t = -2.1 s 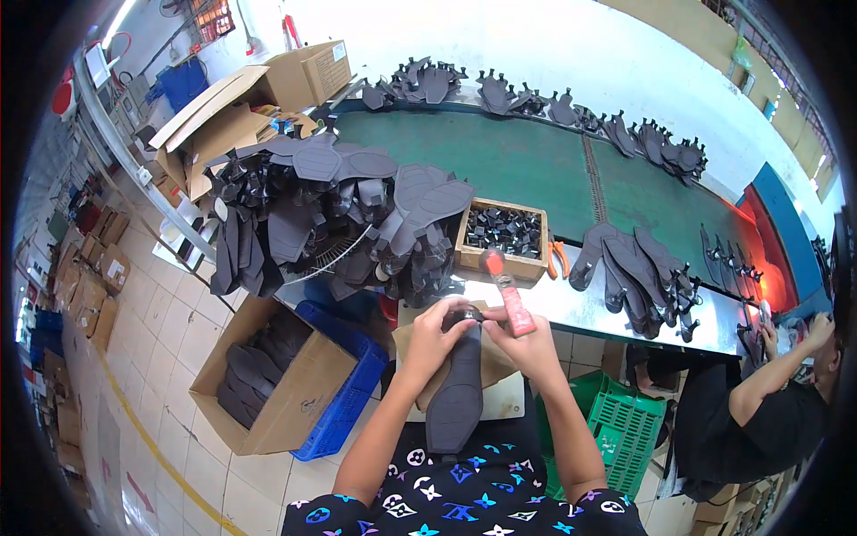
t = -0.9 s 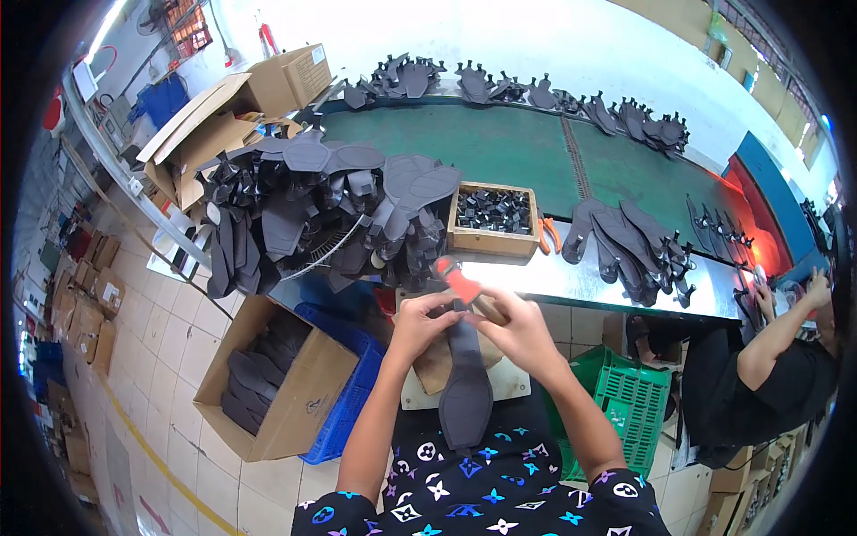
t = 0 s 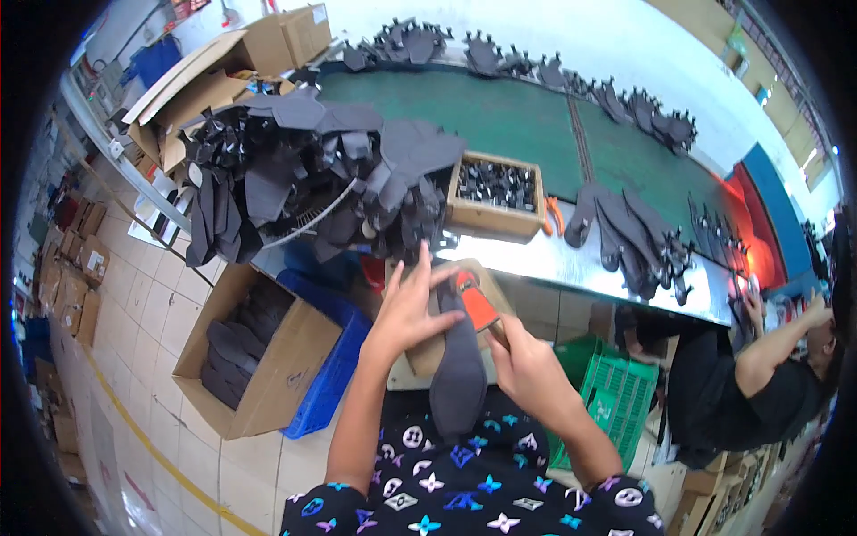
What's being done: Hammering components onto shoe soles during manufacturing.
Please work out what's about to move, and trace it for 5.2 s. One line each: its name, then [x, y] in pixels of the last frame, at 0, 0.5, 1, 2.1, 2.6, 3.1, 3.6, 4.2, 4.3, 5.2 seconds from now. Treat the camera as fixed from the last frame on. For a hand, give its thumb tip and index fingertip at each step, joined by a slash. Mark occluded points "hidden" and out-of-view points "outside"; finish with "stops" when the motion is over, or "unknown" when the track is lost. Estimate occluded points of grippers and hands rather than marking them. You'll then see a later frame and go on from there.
red-headed hammer with wooden handle: [483, 311] [566, 295] [463, 328] stops
orange-handled pliers: [552, 212] [552, 212] [552, 212] [552, 212] [552, 212] [552, 212] [555, 208] [566, 381] [550, 402] [541, 412]
black high-heel shoe sole: [458, 368] [460, 379] [463, 483] [474, 496] [476, 493] [462, 455] [468, 457] [468, 460] [462, 462] [457, 499]
small black heel tip: [453, 297] [448, 306] [490, 419] [516, 436] [519, 433] [481, 391] [483, 386] [489, 387] [483, 384] [485, 426]
left hand: [462, 323]/[425, 243] [450, 317]/[451, 304] [484, 445]/[499, 443] [503, 465]/[518, 458] [506, 462]/[524, 452] [485, 415]/[497, 422] [486, 406]/[497, 414] [486, 405]/[478, 421] [482, 401]/[470, 412] [486, 437]/[471, 452]
right hand: [499, 349]/[502, 321] [538, 336]/[547, 299] [496, 422]/[464, 386] [525, 451]/[500, 431] [525, 452]/[503, 425] [556, 263]/[551, 254] [550, 215]/[553, 221] [575, 416]/[543, 386] [568, 436]/[540, 412] [570, 440]/[562, 416]

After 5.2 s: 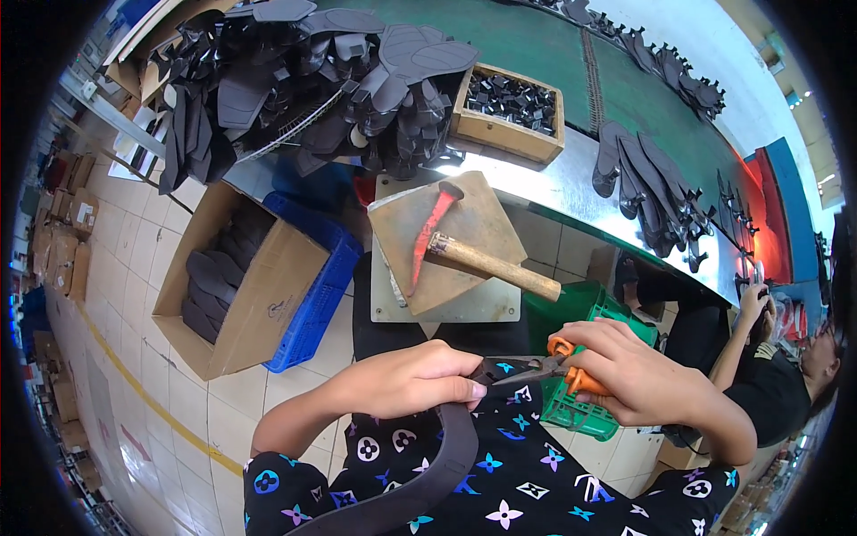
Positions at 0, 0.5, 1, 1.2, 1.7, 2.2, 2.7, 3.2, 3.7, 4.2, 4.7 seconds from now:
orange-handled pliers: [553, 366] [558, 379] [553, 418] [554, 428] [547, 444] [547, 454] [543, 452] [543, 439] [546, 442] [553, 449] [555, 455]
black high-heel shoe sole: [446, 462] [442, 469] [430, 502] [432, 512] [434, 521] [436, 522] [435, 523] [437, 522] [433, 523] stops
small black heel tip: [483, 374] [482, 385] [489, 429] [493, 445] [483, 460] [479, 464] [476, 468] [479, 463] [480, 465] [481, 467] [485, 472]
left hand: [485, 390]/[465, 405] [480, 401]/[462, 416] [482, 441]/[455, 453] [485, 455]/[457, 467] [471, 469]/[443, 480] [471, 469]/[434, 476] [463, 473]/[430, 478] [467, 472]/[432, 481] [465, 475]/[436, 482] [466, 480]/[440, 487] [464, 485]/[432, 484]
right hand: [578, 400]/[572, 371] [585, 408]/[578, 374] [575, 447]/[568, 400] [566, 451]/[571, 416] [566, 466]/[578, 433] [581, 462]/[567, 439] [576, 461]/[563, 437] [564, 415]/[566, 398] [575, 422]/[569, 407] [584, 441]/[577, 415] [586, 458]/[580, 434]

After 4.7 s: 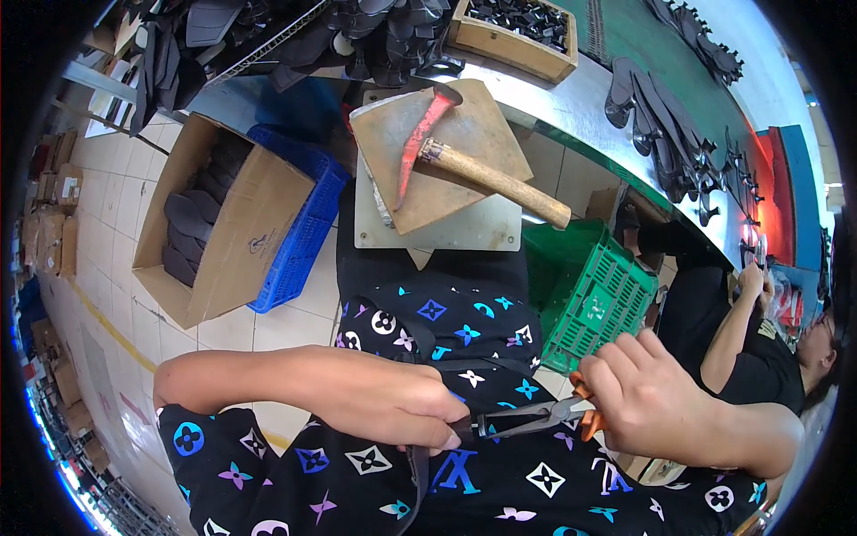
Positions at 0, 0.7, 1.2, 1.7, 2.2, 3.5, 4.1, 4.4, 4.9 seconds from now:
red-headed hammer with wooden handle: [462, 165] [462, 165] [462, 165] [462, 165] [462, 165] [460, 178] [694, 258] [621, 237] [692, 163]
orange-handled pliers: [562, 411] [633, 255] [625, 250] [580, 60] [585, 94] [601, 106] stops
black high-heel shoe sole: [418, 485] [318, 393] [392, 355] [355, 392] [333, 353] [349, 255] [524, 172] stops
left hand: [459, 444]/[421, 440] [368, 325]/[367, 345] [438, 279]/[435, 304] [401, 325]/[410, 344] [379, 271]/[398, 294] [373, 143]/[389, 130] [514, 31]/[517, 23] [507, 18]/[506, 15] [575, 186]/[579, 163]
right hand: [596, 417]/[592, 388] [629, 270]/[633, 263] [621, 259]/[629, 249] [593, 77]/[596, 65] [586, 99]/[607, 85] [500, 230]/[518, 191] [647, 246]/[629, 249] [586, 238]/[576, 231] [598, 194]/[588, 162]

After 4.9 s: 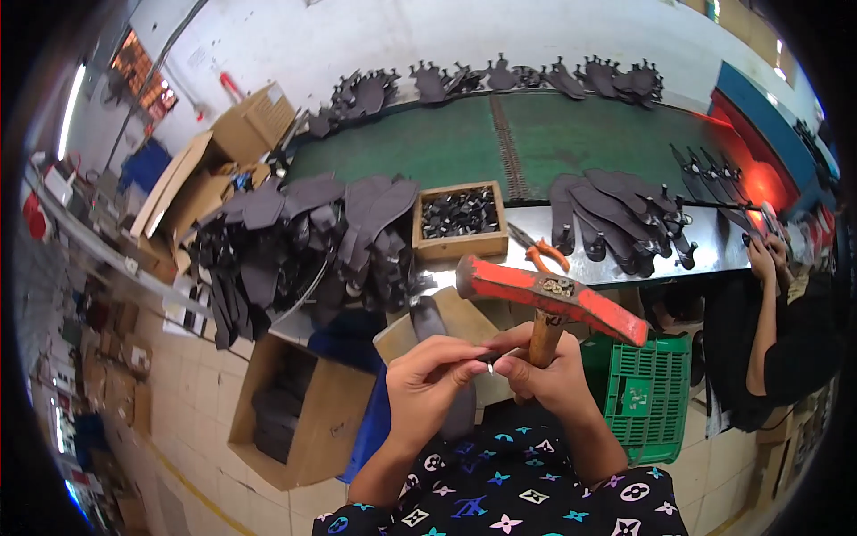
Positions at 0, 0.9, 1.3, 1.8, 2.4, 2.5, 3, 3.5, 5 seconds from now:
red-headed hammer with wooden handle: [550, 306] [437, 300] [423, 334] [474, 318] [487, 307] [575, 318] [438, 337] [446, 362] [446, 362]
black high-heel shoe sole: [439, 351] [458, 390] [457, 396] [458, 392] [457, 390] [457, 396] [461, 475] [443, 517] [483, 475]
small black heel tip: [489, 360] [434, 322] [436, 324] [440, 327] [434, 326] [434, 329] [466, 411] [499, 472] [493, 411]
left hand: [482, 365]/[480, 351] [438, 335]/[429, 319] [438, 340]/[432, 320] [442, 337]/[439, 321] [447, 350]/[390, 299] [448, 352]/[404, 302] [464, 433]/[458, 436] [485, 493]/[501, 492] [491, 431]/[502, 439]
right hand: [496, 364]/[491, 344] [443, 325]/[440, 314] [449, 338]/[442, 325] [483, 356]/[478, 319] [492, 368]/[487, 329] [503, 378]/[497, 339] [473, 354]/[455, 331] [504, 483]/[480, 462] [503, 410]/[477, 402]

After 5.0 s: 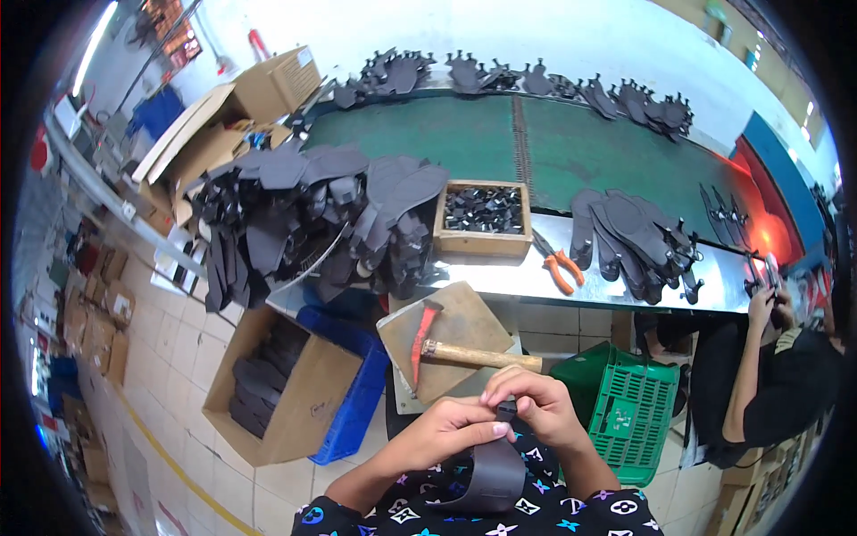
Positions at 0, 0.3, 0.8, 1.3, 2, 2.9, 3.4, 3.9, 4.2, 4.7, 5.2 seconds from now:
red-headed hammer with wooden handle: [451, 352] [451, 352] [451, 352] [451, 352] [451, 352] [602, 374] [594, 348] [587, 353] [628, 326] [543, 313] [453, 270]
black high-heel shoe sole: [493, 472] [513, 462] [523, 435] [280, 163] hidden hidden hidden hidden hidden hidden hidden
small black heel tip: [506, 407] [530, 400] [574, 356] hidden hidden hidden hidden hidden hidden hidden hidden
small black heel tip: hidden hidden hidden hidden hidden hidden hidden hidden [528, 274] [479, 355] [439, 312]
left hand: [502, 427]/[508, 436] [523, 421]/[530, 434] [499, 426]/[516, 398] [249, 154]/[245, 147] [436, 286]/[393, 240] [479, 213]/[482, 204] [476, 208]/[479, 204] [491, 200]/[484, 198] [516, 282]/[517, 287] [463, 358]/[458, 335] [446, 319]/[439, 301]
right hand: [520, 407]/[491, 396] [546, 396]/[516, 397] [596, 343]/[571, 341] [622, 313]/[619, 310] [425, 374]/[382, 339] [568, 393]/[562, 387] [560, 367]/[550, 361] [556, 367]/[550, 357] [573, 343]/[565, 318] [489, 363]/[488, 352] [452, 306]/[451, 297]

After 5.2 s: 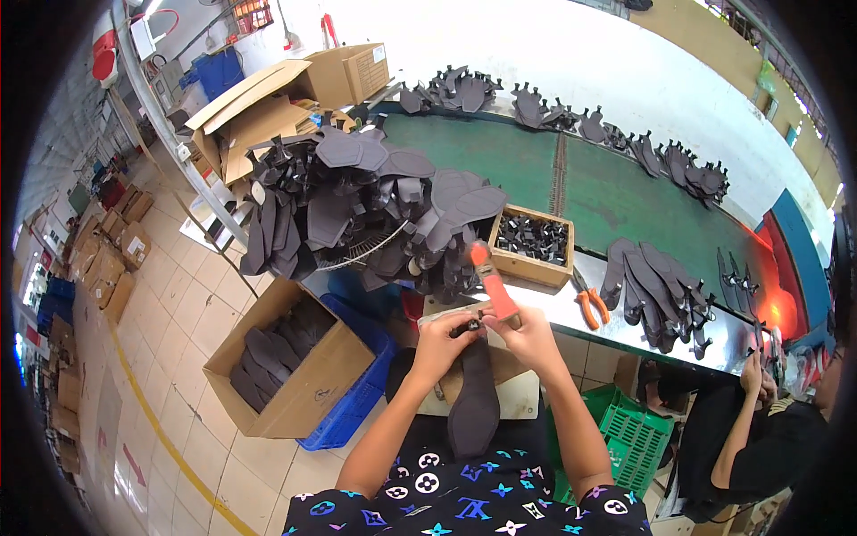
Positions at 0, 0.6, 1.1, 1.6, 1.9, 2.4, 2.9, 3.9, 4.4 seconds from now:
red-headed hammer with wooden handle: [495, 288] [460, 322] [507, 337] [504, 328] [543, 317] [482, 370] stops
black high-heel shoe sole: [475, 395] [477, 400] [477, 399] [476, 396] [477, 397] [479, 492] [480, 529] [422, 207] hidden
black high-heel shoe sole: hidden hidden hidden hidden hidden hidden hidden [648, 277] [655, 304]
small black heel tip: [474, 324] hidden hidden hidden hidden [509, 434] [531, 483] hidden hidden
left hand: [478, 332]/[475, 315] [475, 338]/[472, 320] [472, 334]/[474, 320] [476, 354]/[444, 286] [474, 355]/[474, 323] [502, 454]/[505, 462] [512, 496]/[515, 499] [427, 195]/[434, 177] [459, 252]/[467, 222]
right hand: [489, 321]/[488, 312] [489, 332]/[487, 321] [511, 386]/[519, 345] [513, 384]/[516, 341] [540, 373]/[544, 338] [515, 407]/[496, 383] [536, 485]/[519, 467] [629, 377]/[623, 372] [631, 329]/[634, 327]

